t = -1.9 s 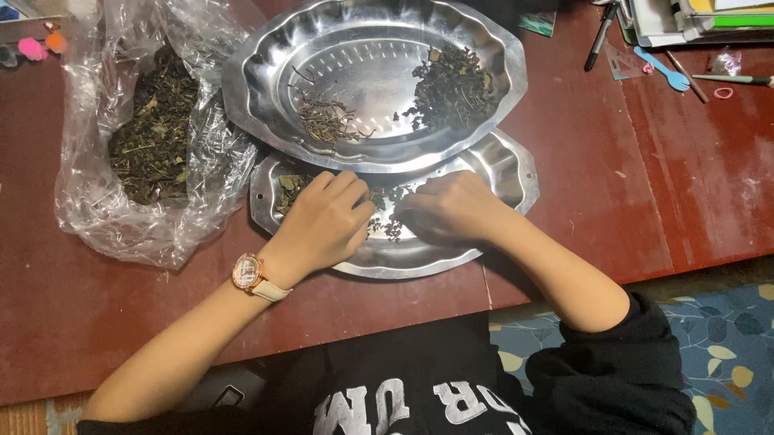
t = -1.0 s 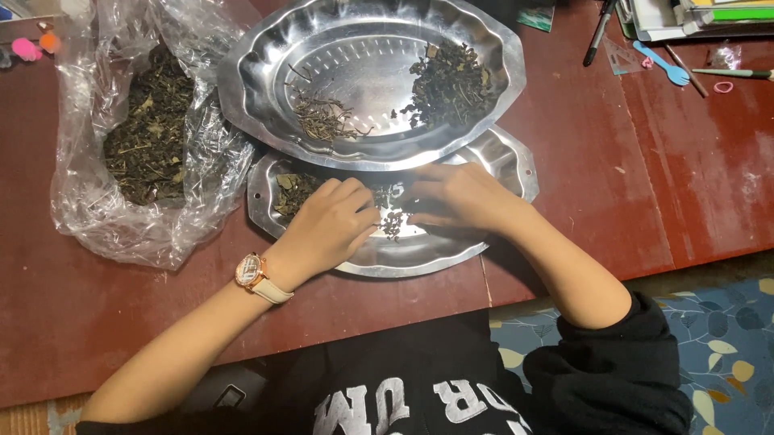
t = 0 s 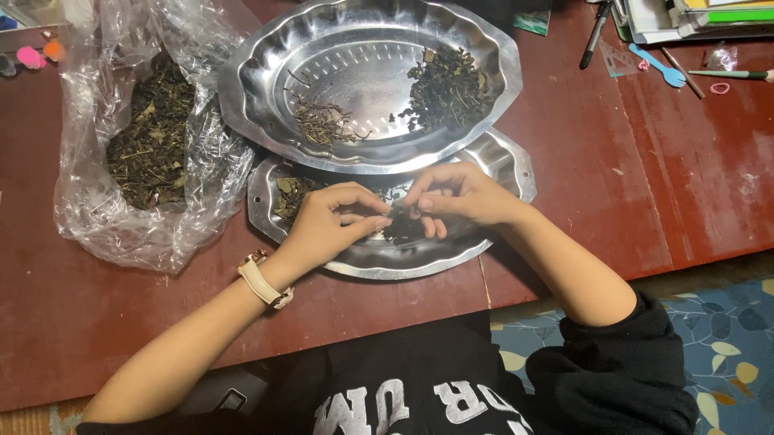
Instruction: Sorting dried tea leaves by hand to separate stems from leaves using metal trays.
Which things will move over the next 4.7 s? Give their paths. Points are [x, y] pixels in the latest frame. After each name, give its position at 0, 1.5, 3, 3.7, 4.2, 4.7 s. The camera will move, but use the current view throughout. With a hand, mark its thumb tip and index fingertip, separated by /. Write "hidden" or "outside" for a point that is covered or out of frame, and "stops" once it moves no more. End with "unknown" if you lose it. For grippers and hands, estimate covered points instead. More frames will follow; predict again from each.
right hand: [419, 204]/[408, 206] [455, 133]/[454, 118] [407, 239]/[406, 232] [399, 229]/[397, 224] stops

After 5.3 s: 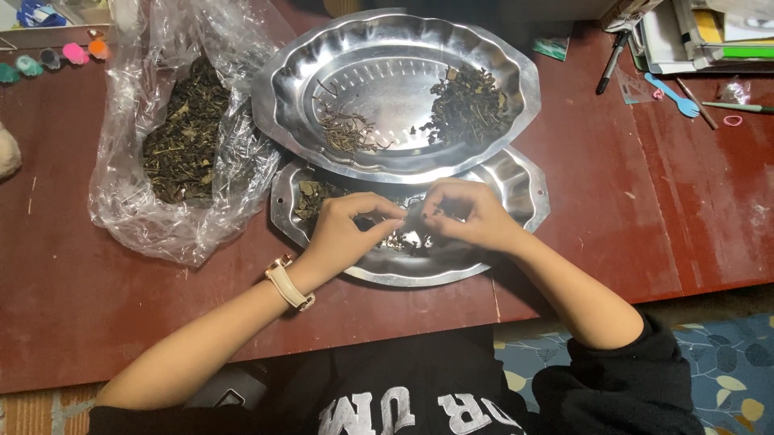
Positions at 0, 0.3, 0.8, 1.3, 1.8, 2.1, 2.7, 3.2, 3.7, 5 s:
pinch of dried tea leaves: [432, 215] [422, 214] [430, 209] [438, 205] [490, 66] hidden hidden hidden hidden hidden
left hand: [398, 221]/[405, 216] [405, 222]/[417, 224] [423, 246]/[429, 253] [415, 234]/[428, 231] [400, 235]/[399, 249] [409, 242]/[404, 245] stops
right hand: [420, 222]/[424, 218] [436, 213]/[426, 216] [424, 213]/[407, 225] [443, 193]/[445, 215] [504, 59]/[496, 72] [481, 173]/[486, 182] [421, 251]/[416, 227] [416, 246]/[414, 237] [417, 234]/[410, 229] [408, 235]/[405, 233]

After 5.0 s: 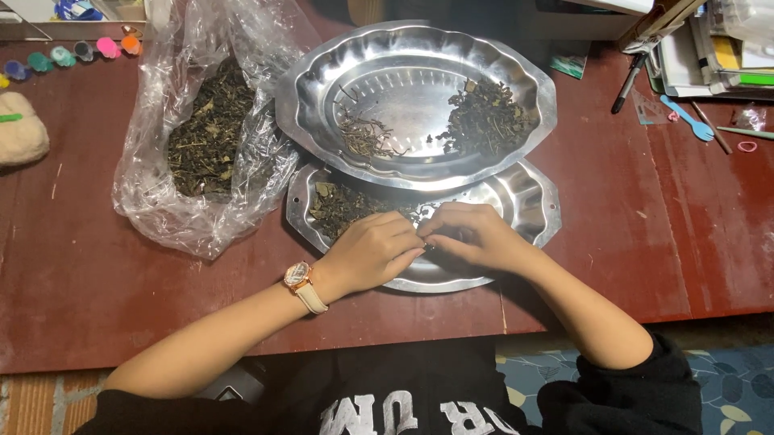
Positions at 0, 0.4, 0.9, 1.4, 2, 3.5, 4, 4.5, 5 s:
left hand: [419, 251]/[417, 250] [422, 256]/[422, 252] [431, 285]/[425, 265] [417, 254]/[417, 246] [405, 251]/[409, 247] [417, 248]/[418, 242] [416, 243]/[420, 242] [410, 239]/[416, 205] [412, 242]/[416, 210]
right hand: [421, 241]/[418, 239] [490, 179]/[487, 160] [461, 249]/[456, 236] [444, 256]/[440, 239] [415, 253]/[422, 235] [424, 235]/[425, 235] [424, 236]/[419, 232] [430, 233]/[423, 227] [428, 243]/[423, 242]

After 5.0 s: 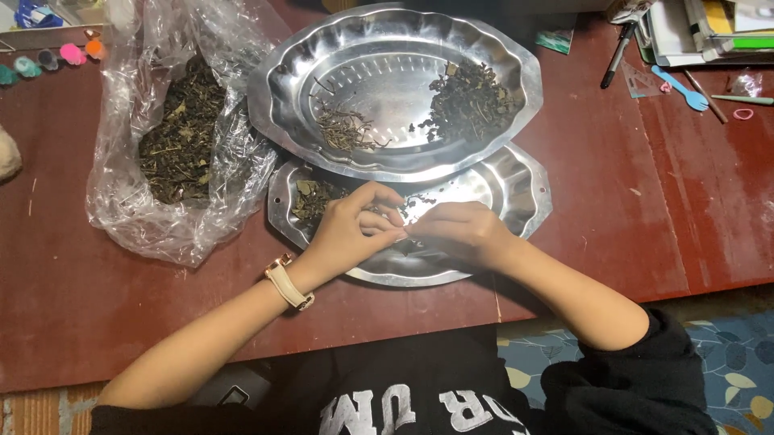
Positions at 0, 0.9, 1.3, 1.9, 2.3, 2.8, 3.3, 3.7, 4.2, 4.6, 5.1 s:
left hand: [401, 236]/[403, 202] [397, 244]/[394, 241] [398, 240]/[396, 234] [400, 232]/[399, 227] [404, 231]/[402, 225] [408, 238]/[408, 229] [408, 230]/[406, 221] [410, 233]/[412, 224] [406, 234]/[407, 220] [402, 233]/[407, 220] [406, 231]/[410, 226]
right hand: [417, 235]/[412, 235] [425, 229]/[420, 228] [413, 242]/[413, 235] [422, 226]/[413, 221] [418, 233]/[418, 229] [415, 237]/[413, 232] [415, 235]/[415, 228] [444, 199]/[446, 190] [413, 230]/[413, 225] stops

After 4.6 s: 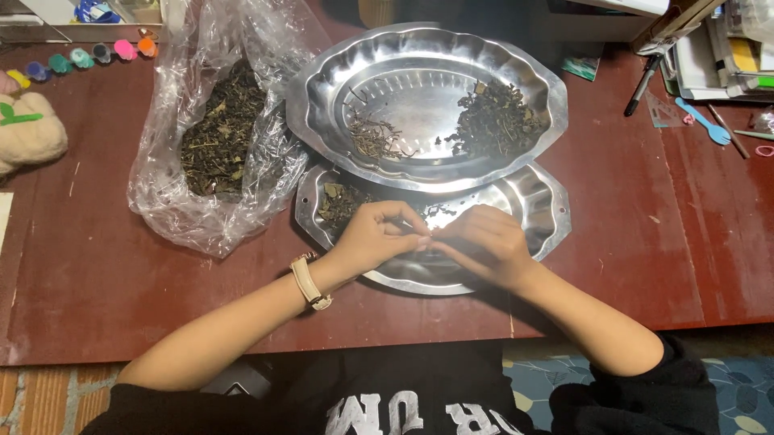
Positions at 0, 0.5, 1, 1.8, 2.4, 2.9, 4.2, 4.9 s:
thin dried tea stem: [431, 239] [434, 239] [435, 238] [435, 244] [433, 242] [368, 139] hidden hidden
left hand: [424, 242]/[429, 231] [428, 241]/[433, 236] [426, 240]/[425, 240] [428, 246]/[430, 246] [429, 244]/[429, 242] [359, 150]/[365, 144] [389, 195]/[405, 196] [392, 200]/[409, 198]
right hand: [431, 243]/[435, 236] [434, 242]/[436, 237] [437, 242]/[440, 242] [438, 243]/[440, 244] [440, 244]/[442, 243] [446, 236]/[446, 236] [509, 139]/[516, 131] [503, 137]/[503, 141]

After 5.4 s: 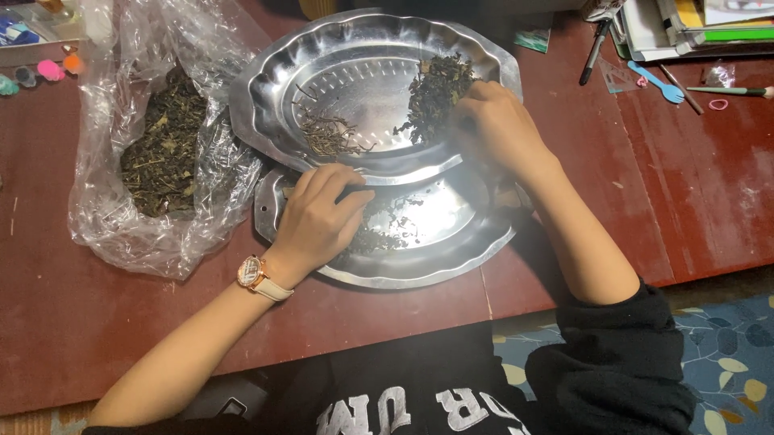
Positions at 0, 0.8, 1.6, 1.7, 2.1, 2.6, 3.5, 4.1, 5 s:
left hand: [355, 200]/[369, 197] [370, 202]/[378, 193] [368, 201]/[369, 203] [366, 202]/[364, 204] [373, 216]/[373, 205] [374, 219]/[370, 218] [375, 229]/[371, 226] [372, 228]/[369, 226] [378, 225]/[375, 225]
right hand: [456, 129]/[451, 131] [429, 162]/[431, 156] [415, 181]/[420, 182] [411, 187]/[414, 186] [406, 196]/[406, 192] [399, 207]/[405, 207] [396, 227]/[385, 217] [393, 230]/[390, 224] [386, 225]/[391, 223]

